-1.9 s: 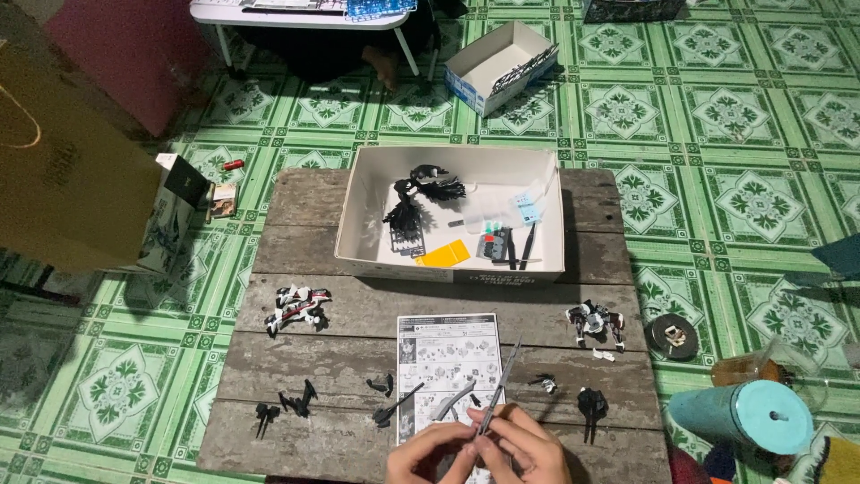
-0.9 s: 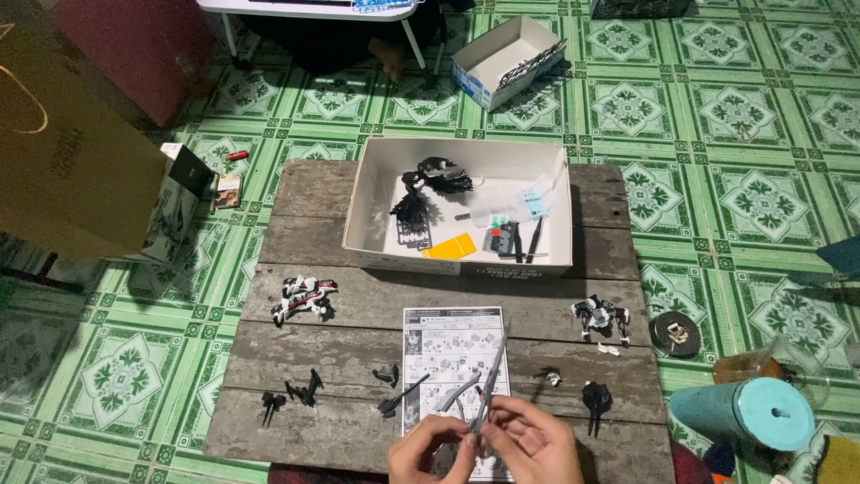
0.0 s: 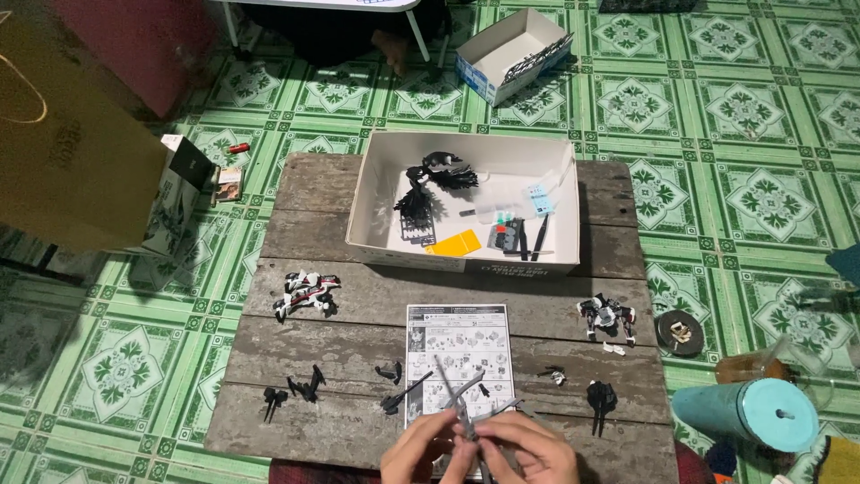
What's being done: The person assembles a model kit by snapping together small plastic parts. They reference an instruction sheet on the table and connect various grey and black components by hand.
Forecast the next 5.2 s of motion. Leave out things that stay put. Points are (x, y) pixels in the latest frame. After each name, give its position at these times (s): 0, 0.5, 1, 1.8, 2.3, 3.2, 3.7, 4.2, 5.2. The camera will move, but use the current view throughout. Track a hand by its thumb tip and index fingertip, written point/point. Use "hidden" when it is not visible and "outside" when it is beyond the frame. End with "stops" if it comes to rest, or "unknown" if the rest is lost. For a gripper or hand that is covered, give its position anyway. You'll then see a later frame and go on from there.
long grey plastic blade piece: (457, 403) (448, 417) (446, 422) (455, 420) (469, 423) (490, 415) (460, 396) (428, 385) (468, 428)
left hand: (473, 437)/(463, 414) (466, 432)/(463, 418) (472, 437)/(469, 425) (474, 434)/(469, 415) (471, 435)/(474, 414) (479, 427)/(485, 455) (453, 412)/(466, 404) (419, 411)/(430, 388) (459, 440)/(468, 420)
right hand: (478, 446)/(470, 431) (476, 442)/(469, 429) (488, 443)/(479, 441) (483, 436)/(470, 429) (478, 442)/(489, 423) (490, 449)/(475, 422) (479, 438)/(460, 408) (476, 419)/(476, 400) (463, 465)/(472, 439)

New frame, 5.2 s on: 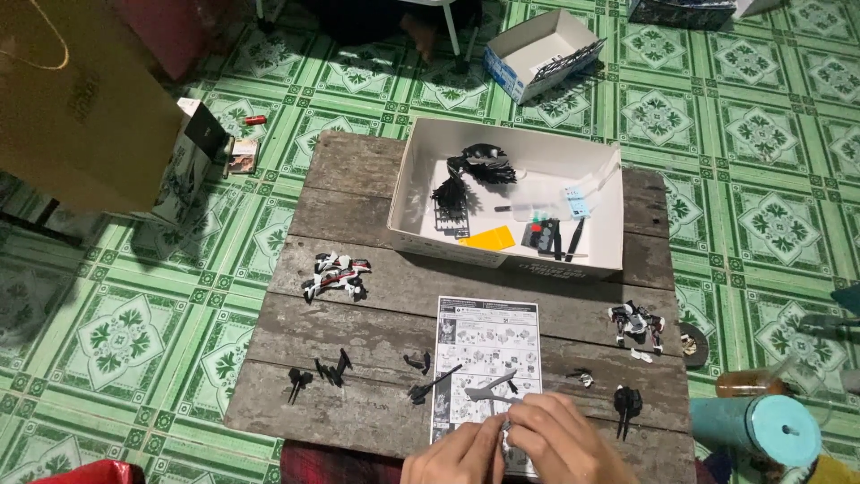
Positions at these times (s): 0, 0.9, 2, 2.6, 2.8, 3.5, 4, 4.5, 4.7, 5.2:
long grey plastic blade piece: (503, 423) (495, 423) (494, 466) (474, 471) (476, 468) (481, 349) (474, 347) stops
shorter grey plastic blade piece: (528, 413) (528, 413) (528, 413) (528, 413) (528, 413) (525, 437) (522, 451) (498, 456) (493, 446) (479, 439)
thin dark grey plastic arm piece: hidden hidden (572, 422) (572, 422) (572, 422) (569, 436) (565, 447) outside outside outside
left hand: (490, 434)/(501, 415) (485, 434)/(491, 406) (476, 442)/(472, 445) (487, 476)/(490, 473) (478, 469)/(476, 446) (475, 347)/(454, 320) (510, 431)/(513, 395) (490, 402)/(494, 398) (488, 407)/(493, 391) (496, 420)/(487, 411)
right hand: (502, 460)/(509, 434) (515, 432)/(518, 414) outside/(514, 475) outside/(489, 483) outside/(500, 469) (543, 414)/(544, 392) (539, 417)/(536, 399) (516, 456)/(518, 422) (519, 459)/(519, 427) (523, 454)/(526, 430)

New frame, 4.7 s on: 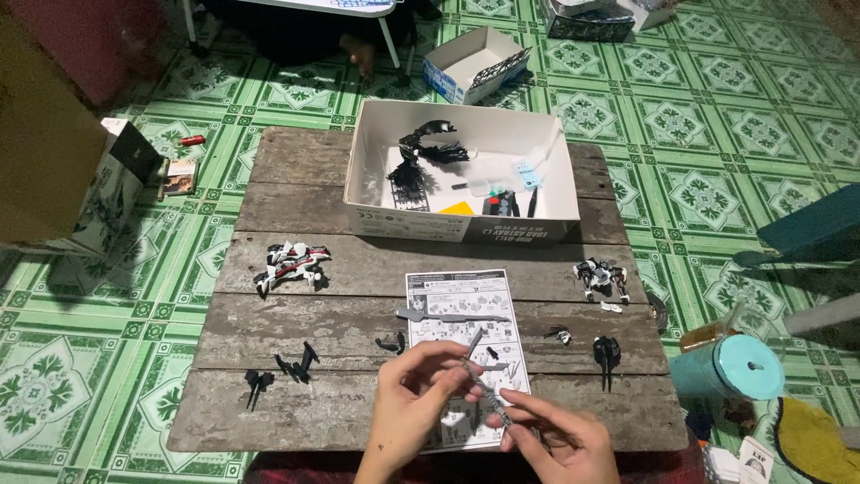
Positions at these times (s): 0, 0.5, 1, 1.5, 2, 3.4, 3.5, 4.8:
shorter grey plastic blade piece: (478, 383) (463, 379) (480, 392) (473, 390) (460, 388) (446, 382) (445, 382) (446, 400)
thin dark grey plastic arm piece: (521, 425) (529, 424) (526, 400) (514, 386) hidden hidden hidden (496, 417)
left hand: (468, 372)/(471, 355) (478, 383)/(468, 376) (498, 395)/(500, 392) (496, 394)/(499, 379) (487, 383)/(488, 381) (477, 374)/(477, 365) (475, 374)/(477, 366) (485, 403)/(480, 411)
right hand: (507, 426)/(503, 393) (511, 422)/(511, 396) (511, 400)/(534, 386) (508, 390)/(510, 362) (511, 388)/(492, 358) (483, 377)/(472, 339) (482, 377)/(470, 339) (503, 414)/(498, 409)

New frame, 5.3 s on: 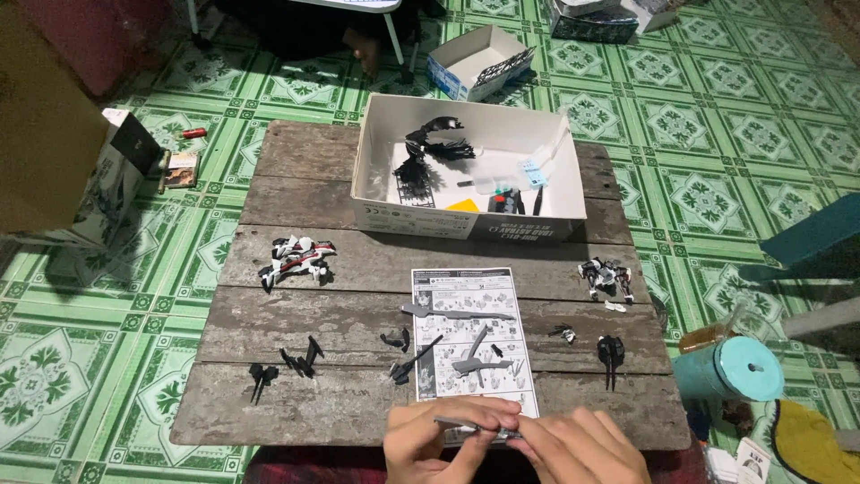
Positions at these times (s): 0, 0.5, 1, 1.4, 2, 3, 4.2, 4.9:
shorter grey plastic blade piece: (461, 425) (447, 442) (446, 446) (456, 434) (463, 426) (483, 382) (475, 312) (475, 312)
thin dark grey plastic arm piece: (511, 434) (511, 452) (516, 451) (518, 454) (523, 453) (594, 422) (526, 402) (523, 413)
left hand: (492, 428)/(495, 423) (495, 454)/(492, 444) (503, 456)/(490, 449) (505, 449)/(492, 445) (511, 448)/(501, 446) (520, 391)/(516, 377) (525, 404)/(527, 388) (532, 421)/(529, 405)
right hand: (508, 432)/(513, 426) (519, 451)/(521, 425) (529, 458)/(531, 425) (529, 460)/(531, 436) (539, 462)/(540, 444) (571, 396)/(581, 384) (526, 413)/(530, 400) (522, 423)/(525, 410)

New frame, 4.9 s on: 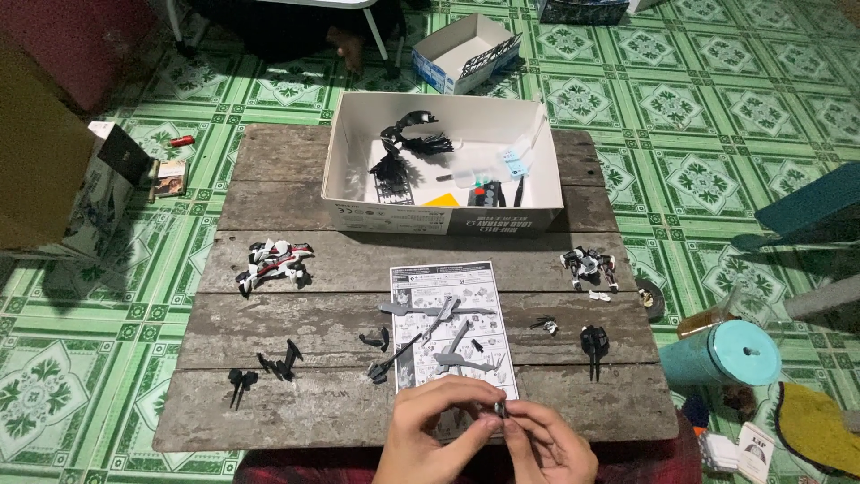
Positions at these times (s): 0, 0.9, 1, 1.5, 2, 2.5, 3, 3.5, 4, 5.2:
thin dark grey plastic arm piece: (501, 410) (520, 418) (523, 421) (518, 442) (527, 474) (524, 472) (515, 468) hidden hidden (484, 442)
left hand: (502, 419)/(500, 403) (512, 442)/(513, 433) (511, 439)/(514, 425) (512, 445)/(515, 432) (522, 483)/(527, 468) (516, 476)/(521, 469) (510, 458)/(518, 459) (491, 445)/(505, 446) (481, 441)/(487, 438) (482, 440)/(481, 424)
right hand: (505, 419)/(508, 406) (521, 425)/(526, 412) (520, 425)/(528, 416) (522, 442)/(535, 437) outside outside/(548, 483) (506, 474)/(514, 450) (495, 468)/(501, 443) (483, 451)/(482, 435) (505, 463)/(506, 444)

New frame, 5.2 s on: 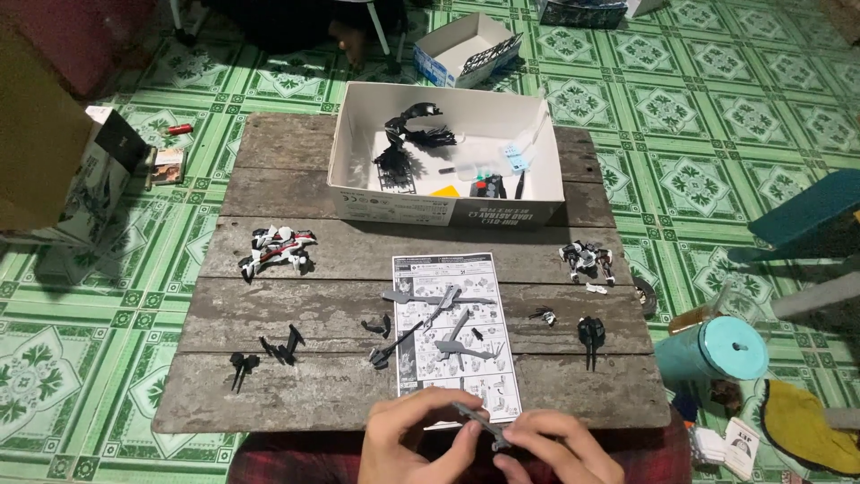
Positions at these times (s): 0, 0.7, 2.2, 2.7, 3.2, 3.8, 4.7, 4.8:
thin dark grey plastic arm piece: (484, 425) (481, 419) (503, 417) (502, 411) (502, 401) (499, 393) stops
left hand: (482, 422)/(481, 407) (484, 425)/(491, 417) (493, 428)/(495, 428) (497, 419)/(499, 415) (496, 407)/(504, 398) (491, 400)/(498, 384) (498, 400)/(502, 391) (498, 399)/(502, 392)
right hand: (503, 447)/(505, 428) (492, 427)/(494, 424) (527, 413)/(511, 423) (502, 417)/(509, 417) (501, 415)/(510, 401) (497, 413)/(499, 397) (502, 412)/(508, 403) (504, 410)/(508, 405)

